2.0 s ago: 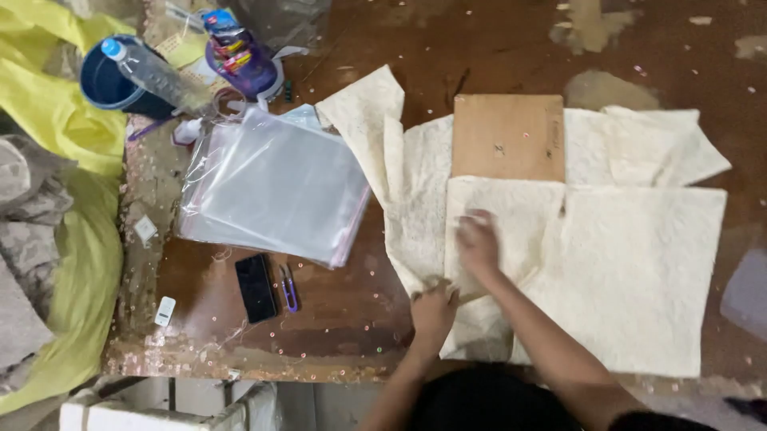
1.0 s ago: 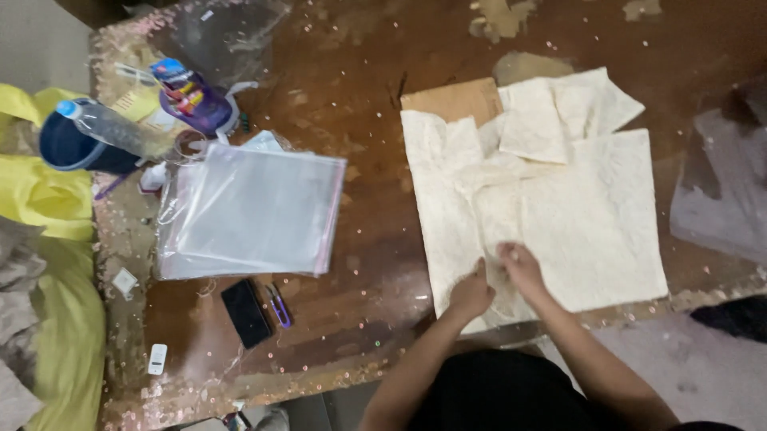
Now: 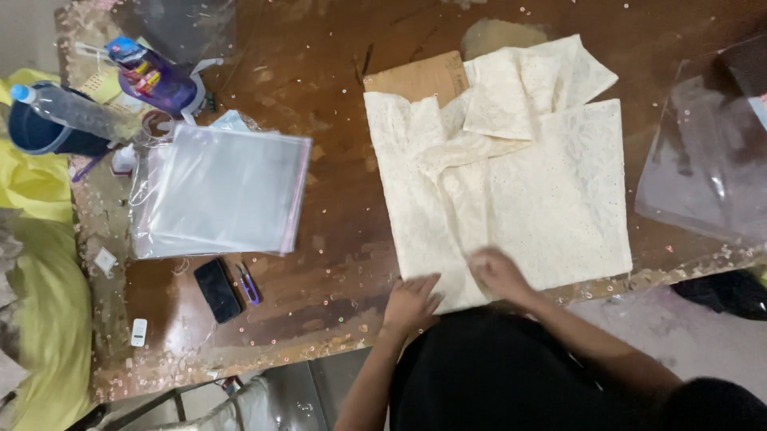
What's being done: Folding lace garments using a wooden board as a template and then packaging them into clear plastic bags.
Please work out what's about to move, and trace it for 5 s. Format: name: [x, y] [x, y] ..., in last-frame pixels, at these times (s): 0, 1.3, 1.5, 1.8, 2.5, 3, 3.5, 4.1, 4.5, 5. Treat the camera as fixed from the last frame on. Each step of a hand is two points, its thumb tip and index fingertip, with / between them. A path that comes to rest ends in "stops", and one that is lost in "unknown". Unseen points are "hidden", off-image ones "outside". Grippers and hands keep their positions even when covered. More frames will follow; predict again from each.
cream lace garment: [497, 186] [494, 193] [497, 186] [500, 184] [495, 182] [470, 183] [474, 167] [452, 185] [435, 191] [439, 214]
left hand: [441, 296]/[441, 273] [470, 312]/[468, 284] [447, 325]/[448, 311] [459, 285]/[455, 264] [591, 223]/[600, 220] [419, 265]/[422, 259] [506, 232]/[511, 213] [464, 272]/[458, 274] [454, 290]/[447, 293] [442, 304]/[433, 306]
right hand: [476, 269]/[470, 263] [472, 276]/[462, 275] [484, 292]/[479, 290] [493, 293]/[489, 280] [574, 132]/[578, 126] [386, 197]/[391, 193] [504, 145]/[511, 137] [409, 170]/[404, 143] [447, 282]/[448, 262] [503, 297]/[487, 286]

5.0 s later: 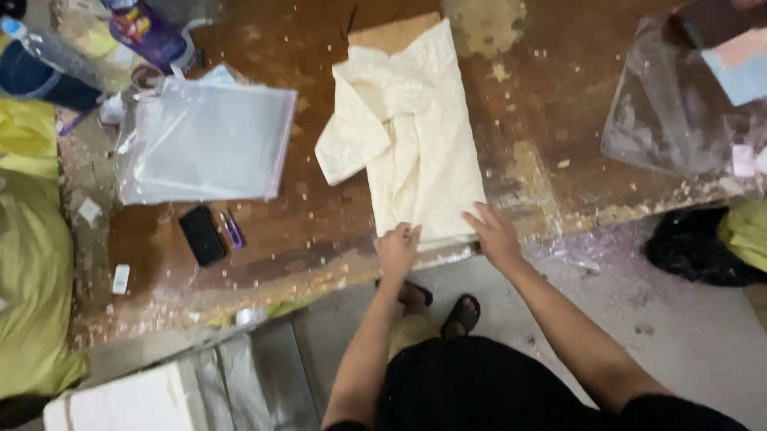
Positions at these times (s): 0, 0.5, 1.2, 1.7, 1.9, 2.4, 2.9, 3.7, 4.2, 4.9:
cream lace garment: [417, 144] [416, 152] [410, 139] [409, 133] [396, 122] [413, 107] [415, 109] [414, 139] [420, 145] [405, 100]
left hand: [419, 228]/[412, 233] [427, 239]/[424, 245] [296, 120]/[294, 116] [274, 190]/[272, 192] [247, 165]/[248, 161] [486, 69]/[476, 56] [411, 85]/[406, 59] [366, 220]/[365, 200] [377, 244]/[390, 221] [342, 69]/[339, 82]
right hand: [479, 227]/[464, 216] [469, 215]/[469, 192] [426, 230]/[426, 207] [446, 125]/[458, 105] [379, 145]/[376, 125] [400, 139]/[404, 129] [386, 143]/[399, 143] [408, 189]/[408, 170] [498, 199]/[486, 179] [446, 74]/[450, 87]

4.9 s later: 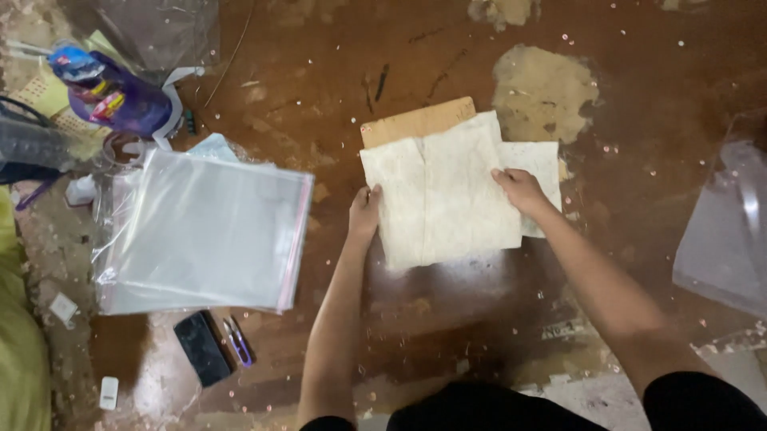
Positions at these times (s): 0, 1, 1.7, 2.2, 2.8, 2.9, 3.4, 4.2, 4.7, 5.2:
cream lace garment: [443, 194] [469, 267] [470, 274] [471, 272] [466, 263] [470, 264] [466, 264] [472, 264] [462, 256] [473, 265]
wooden folding board: [419, 125] [506, 360] [508, 349] [510, 345] [506, 334] [509, 336] [506, 335] [510, 338] [506, 332] [654, 270]
left hand: [378, 186]/[370, 187] [404, 338]/[410, 331] [439, 342]/[423, 330] [446, 348]/[434, 332] [390, 252]/[382, 249] [388, 248]/[380, 247] [410, 303]/[392, 296] [435, 329]/[417, 315] [495, 252]/[505, 249] [472, 313]/[457, 291]
right hand: [497, 173]/[498, 183] [540, 232]/[528, 222] [523, 296]/[519, 279] [533, 286]/[545, 266] [489, 214]/[497, 198] [485, 208]/[496, 192] [519, 232]/[528, 215] [553, 340]/[553, 338] [534, 351]/[535, 345] [711, 328]/[705, 325]

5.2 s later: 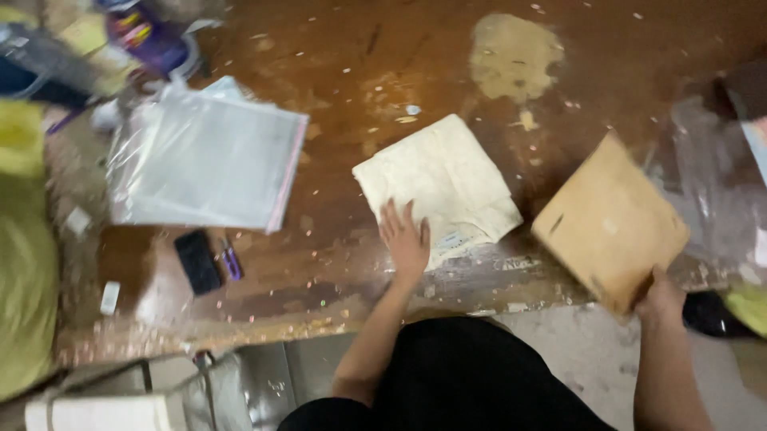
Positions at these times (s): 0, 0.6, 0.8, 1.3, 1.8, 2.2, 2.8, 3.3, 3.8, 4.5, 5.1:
cream lace garment: [437, 192] [432, 203] [455, 239] [448, 221] [438, 214] [436, 213] [540, 261] [488, 284] [476, 255] [482, 228] [460, 231]
wooden folding board: [611, 225] [572, 106] stops
clear plastic bag: hidden hidden hidden hidden [211, 153] [214, 153] [371, 224] [423, 196] [424, 209] [466, 216] [445, 216]
left hand: [429, 221]/[417, 202] [397, 233]/[378, 235] [423, 258]/[400, 250] [461, 258]/[455, 240] [271, 206]/[261, 198] [279, 195]/[281, 197] [444, 264]/[438, 241] [464, 232]/[480, 226] [483, 269]/[491, 253] [462, 284]/[470, 284] [429, 218]/[412, 197]
right hand: [652, 266]/[650, 267] [456, 178]/[470, 170] [480, 211]/[493, 198] [430, 223]/[461, 201] [422, 211]/[454, 195] [421, 212]/[452, 197] [525, 262]/[553, 251] [489, 289]/[482, 260] [478, 267]/[478, 241] [469, 236]/[486, 224] [456, 234]/[457, 205]

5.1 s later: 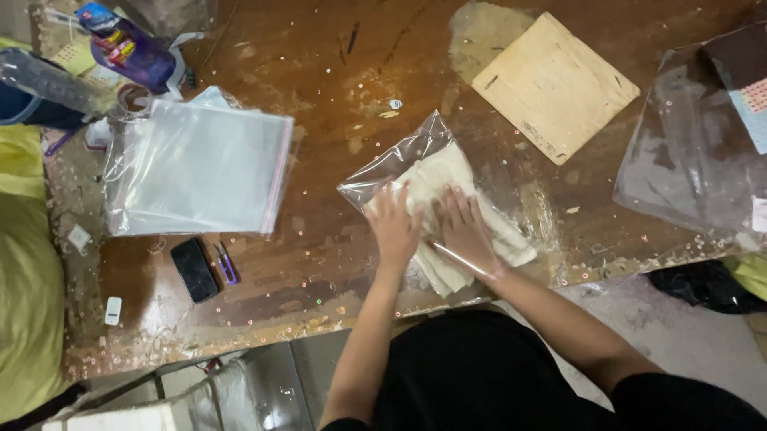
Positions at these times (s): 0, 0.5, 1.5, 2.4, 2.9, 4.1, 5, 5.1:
cream lace garment: [446, 215] [454, 215] [463, 197] [418, 161] [410, 149] [412, 167] stops
clear plastic bag: [429, 201] [436, 202] [459, 187] [422, 172] [412, 162] [416, 178] stops
left hand: [414, 204]/[395, 185] [450, 209]/[443, 183] [468, 233]/[450, 207] [389, 252]/[369, 227] [370, 240]/[366, 207] [377, 244]/[361, 230] [385, 247]/[390, 250] [379, 248]/[385, 249]
right hand: [441, 219]/[441, 190] [459, 263]/[450, 245] [473, 259]/[458, 265] [491, 210]/[493, 214] [482, 211]/[483, 214] [410, 253]/[404, 236] [396, 269]/[395, 264] [400, 275]/[399, 268]

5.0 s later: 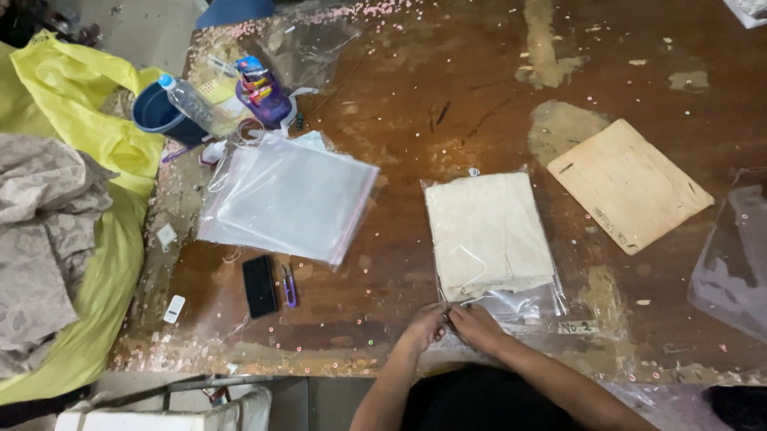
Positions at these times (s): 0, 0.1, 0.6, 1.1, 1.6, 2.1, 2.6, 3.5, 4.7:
cream lace garment: [488, 237] [488, 237] [488, 237] [486, 240] [486, 247] [497, 261] [487, 264] [485, 259] hidden
clear plastic bag: [491, 249] [491, 248] [490, 243] [487, 244] [486, 247] [497, 261] [486, 265] [485, 260] hidden
left hand: [446, 304]/[450, 308] [440, 304]/[445, 306] [424, 307]/[431, 285] [431, 310]/[432, 309] [439, 289]/[424, 284] [505, 279]/[503, 269] [484, 268]/[481, 247] [479, 254]/[480, 235] [472, 323]/[469, 301]
right hand: [454, 328]/[453, 323] [462, 334]/[461, 328] [600, 318]/[600, 304] [559, 326]/[554, 311] [553, 296]/[555, 286] [468, 342]/[477, 346] [492, 278]/[494, 254] [486, 296]/[481, 270] [499, 343]/[494, 315]

